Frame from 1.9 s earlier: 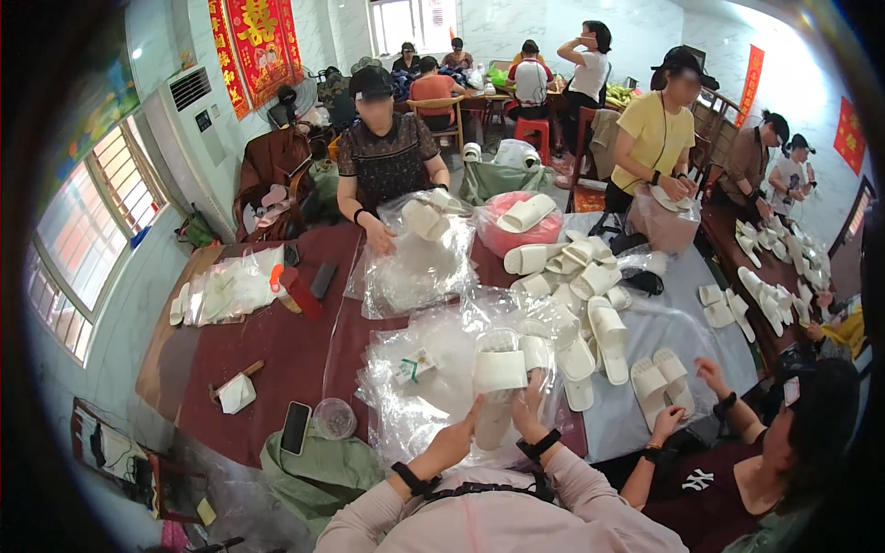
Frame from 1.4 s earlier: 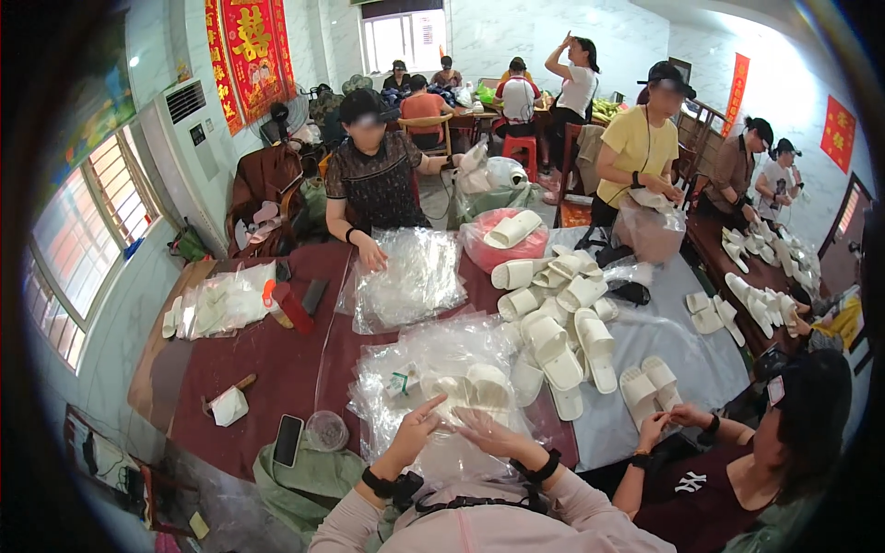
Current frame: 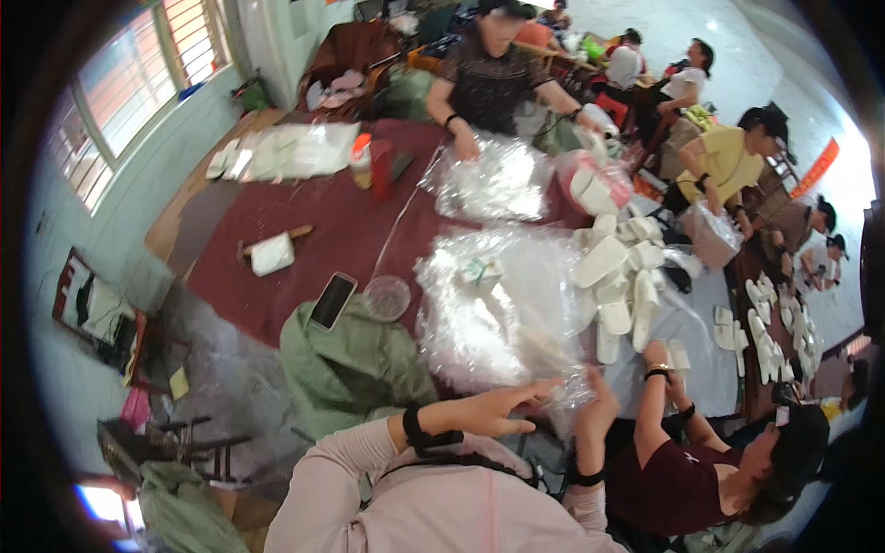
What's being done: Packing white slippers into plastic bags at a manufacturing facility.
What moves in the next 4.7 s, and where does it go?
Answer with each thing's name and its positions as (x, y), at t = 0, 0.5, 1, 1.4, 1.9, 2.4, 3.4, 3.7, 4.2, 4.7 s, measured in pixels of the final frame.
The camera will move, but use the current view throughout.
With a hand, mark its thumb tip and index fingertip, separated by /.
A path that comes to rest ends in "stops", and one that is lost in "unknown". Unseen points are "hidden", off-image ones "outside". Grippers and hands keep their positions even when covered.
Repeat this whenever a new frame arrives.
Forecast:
pair of white slippers in a clear bag: (536, 354) (541, 374) (357, 390) (381, 392) hidden hidden hidden hidden hidden hidden
green woven sack: (353, 366) (357, 367) (326, 376) (342, 367) (346, 371) (358, 370) (334, 356) stops
left hand: (534, 419)/(554, 382) (403, 422)/(401, 396) (407, 434)/(404, 429) (387, 445)/(380, 443) (392, 439)/(385, 442) (405, 426)/(398, 421) (470, 369)/(482, 358) (471, 370)/(481, 359) (474, 383)/(473, 361) (476, 386)/(478, 366)
right hand: (586, 389)/(592, 370) (567, 394)/(572, 373) (407, 376)/(404, 362) (387, 377)/(382, 373) (390, 410)/(393, 396) (480, 368)/(479, 362) (523, 367)/(528, 350) (528, 365)/(534, 347) (561, 336)/(560, 332) (602, 325)/(613, 325)

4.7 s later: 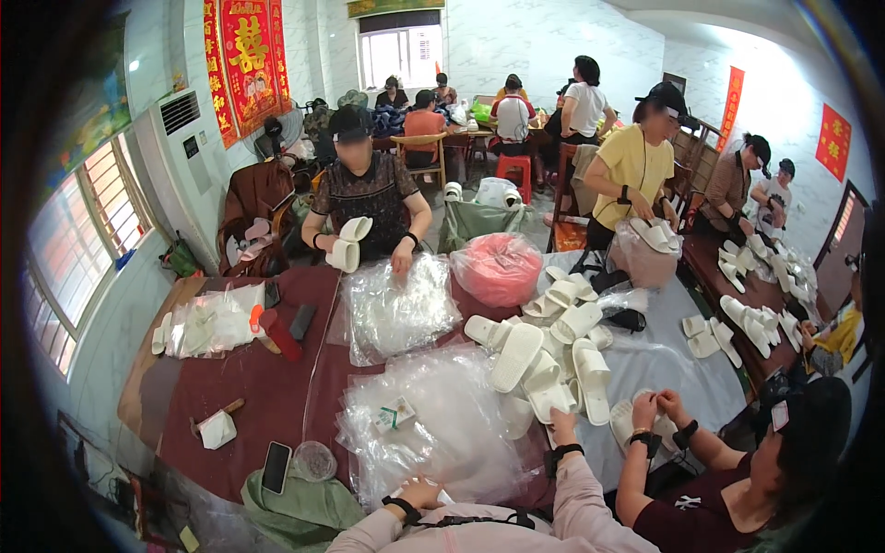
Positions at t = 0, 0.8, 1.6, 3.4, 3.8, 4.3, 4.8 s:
pair of white slippers: (549, 388) (575, 355) (461, 413) (508, 462) (513, 471) (511, 473) (464, 477)
small white and green box: (394, 416) (394, 416) (394, 416) (379, 377) (379, 387) stops
left hand: (443, 505)/(441, 484) (444, 505)/(442, 482) (446, 504)/(444, 479) (386, 394)/(369, 382) (385, 405)/(372, 386) (418, 440)/(420, 420) (425, 505)/(432, 491)
right hand: (556, 406)/(570, 399) (600, 400)/(591, 389) (479, 457)/(478, 453) (517, 481)/(518, 465) (525, 489)/(527, 474) (520, 497)/(525, 480) (480, 493)/(475, 472)

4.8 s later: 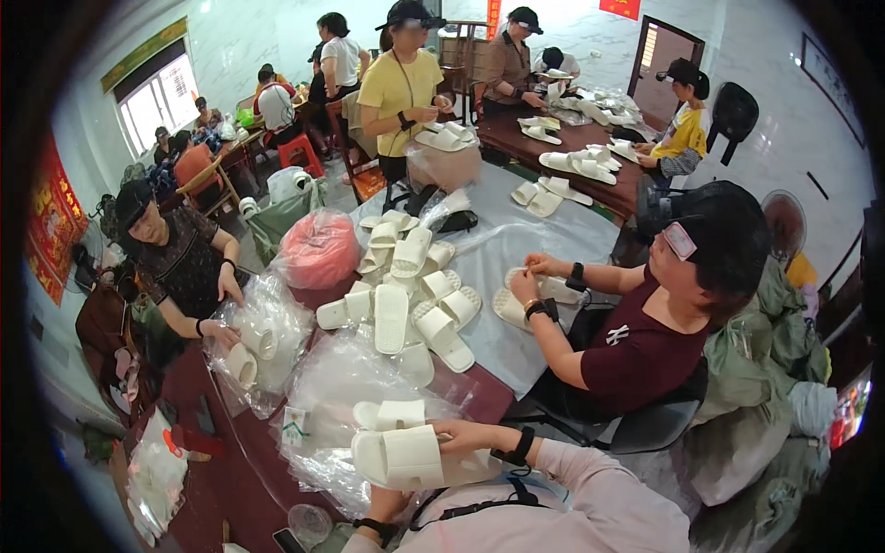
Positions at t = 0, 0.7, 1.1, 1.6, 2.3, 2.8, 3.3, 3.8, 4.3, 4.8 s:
pair of white slippers: (408, 448) (444, 437) (455, 460) (453, 454) (435, 422) (426, 413) (407, 405) (404, 463) (393, 477) (409, 447)
clear plastic bag: (353, 415) (353, 425) (357, 417) (351, 421) (349, 430) (362, 425) (392, 407) (395, 456) (394, 470) (406, 446)
left hand: (414, 489)/(407, 474) (392, 457)/(391, 455) (366, 429)/(365, 434) (382, 453)/(379, 436) (378, 447)/(367, 428) (404, 444)/(394, 422) (454, 453)/(459, 428) (417, 442)/(422, 430) (401, 444)/(408, 434) (399, 504)/(397, 503)
right hand: (434, 451)/(415, 436) (467, 431)/(447, 425) (476, 445)/(454, 445) (471, 442)/(451, 442) (444, 438)/(433, 430) (434, 446)/(431, 439) (427, 437)/(416, 419) (426, 452)/(408, 444) (437, 460)/(417, 414) (435, 393)/(422, 385)

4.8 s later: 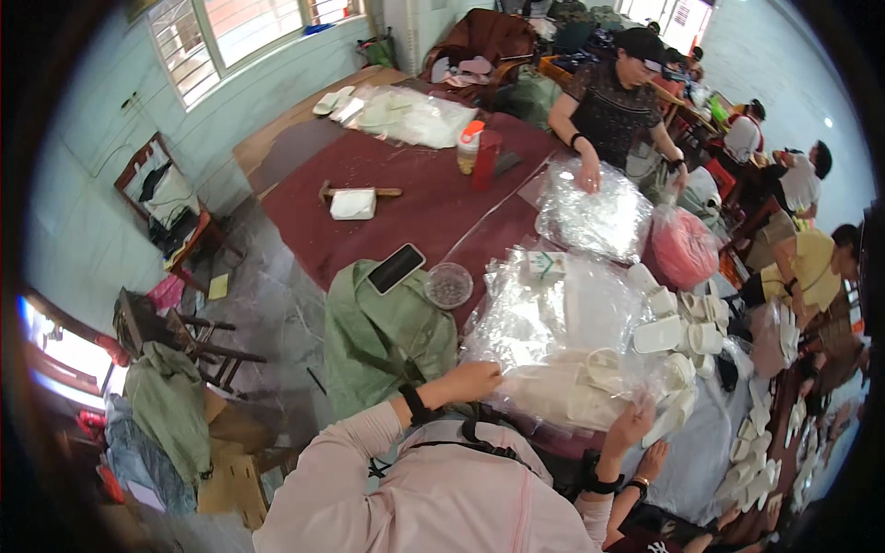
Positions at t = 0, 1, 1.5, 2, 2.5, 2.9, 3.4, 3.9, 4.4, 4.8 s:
pair of white slippers: (574, 387) (405, 374) (369, 363) hidden hidden hidden hidden hidden hidden hidden
pair of white slippers: (672, 401) (672, 401) (672, 401) (672, 401) (672, 401) (672, 401) (666, 396) (667, 400) (675, 415) (708, 374)
clear plastic bag: (574, 384) (414, 372) (376, 364) hidden hidden hidden hidden hidden hidden hidden
clear plastic bag: hidden hidden hidden hidden (572, 335) (563, 334) (562, 334) (563, 337) (562, 323) (554, 327)
green woven sack: (384, 339) (381, 340) (378, 343) (390, 342) (391, 318) stops
left hand: (501, 383)/(496, 379) (385, 429)/(375, 422) (373, 422)/(369, 423) (381, 417)/(372, 403) (500, 367)/(503, 356) (521, 370)/(524, 356) (511, 378)/(521, 362) (507, 383)/(522, 363) (514, 382)/(527, 363) (518, 383)/(530, 362)
right hand: (633, 402)/(637, 390) (441, 370)/(433, 379) (395, 397)/(405, 388) (424, 423)/(428, 414) (554, 380)/(556, 369) (613, 410)/(625, 412) (634, 425)/(644, 434) (641, 408)/(649, 426) (662, 435)/(653, 422) (676, 435)/(665, 405)

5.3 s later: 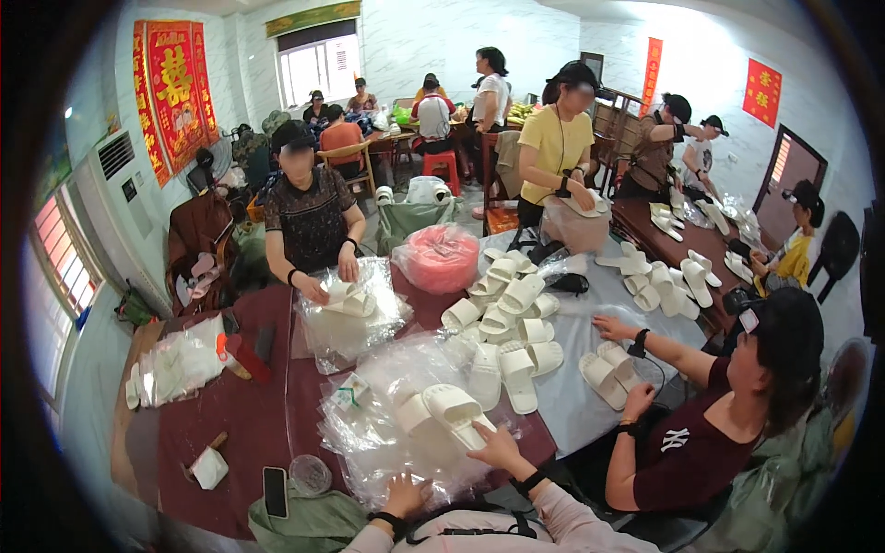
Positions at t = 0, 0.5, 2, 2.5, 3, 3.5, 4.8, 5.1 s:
pair of white slippers: (442, 413) (450, 411) (466, 397) (466, 471) (476, 478) (482, 482) (471, 437) (472, 429)
left hand: (433, 494)/(430, 476) (435, 502)/(431, 480) (431, 483)/(429, 467) (418, 448)/(414, 446) (420, 440)/(400, 439) (405, 431)/(395, 424) (415, 432)/(406, 411) (420, 425)/(409, 398)
right hand: (470, 454)/(475, 421) (449, 452)/(451, 434) (486, 412)/(479, 397) (492, 465)/(473, 461) (500, 468)/(483, 467) (502, 472)/(484, 470) (479, 452)/(472, 436) (475, 449)/(472, 444)

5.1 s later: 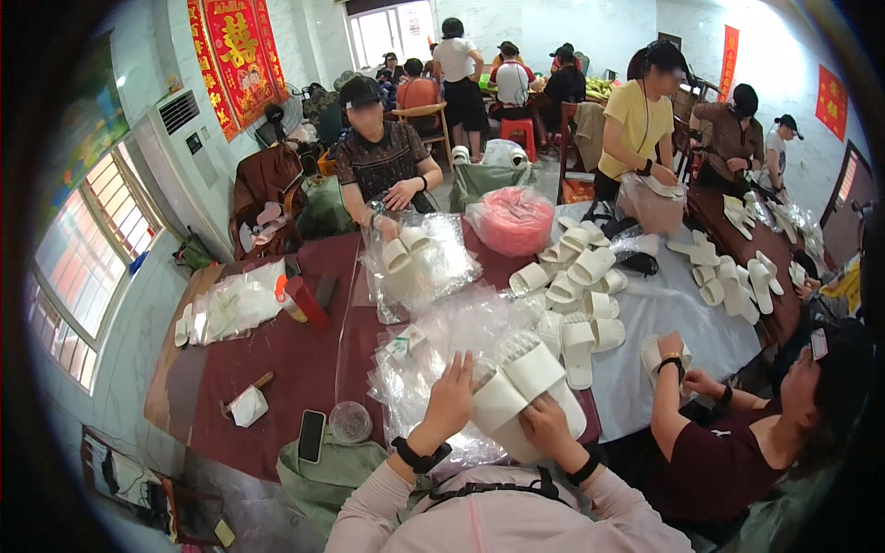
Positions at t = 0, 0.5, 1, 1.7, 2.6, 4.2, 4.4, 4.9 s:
pair of white slippers: (524, 394) (535, 399) (504, 382) (443, 436) (458, 461) (355, 528) hidden hidden
clear plastic bag: (467, 376) (473, 374) (494, 374) (446, 423) (480, 444) (367, 524) hidden hidden
green woven sack: (329, 480) (329, 480) (329, 480) (329, 480) (329, 480) (347, 497) (357, 502) (364, 492)
left hand: (472, 384)/(466, 354) (495, 390)/(492, 358) (522, 428)/(545, 404) (408, 387)/(418, 394) (363, 484)/(345, 470) outside/(409, 552) (408, 552)/(406, 549) (411, 532)/(406, 528)
right hand: (523, 417)/(521, 411) (522, 426)/(515, 414) (505, 414)/(503, 394) (474, 438)/(469, 390) (525, 419)/(514, 418) (366, 532)/(354, 531) (411, 520)/(392, 512) (468, 450)/(464, 432)

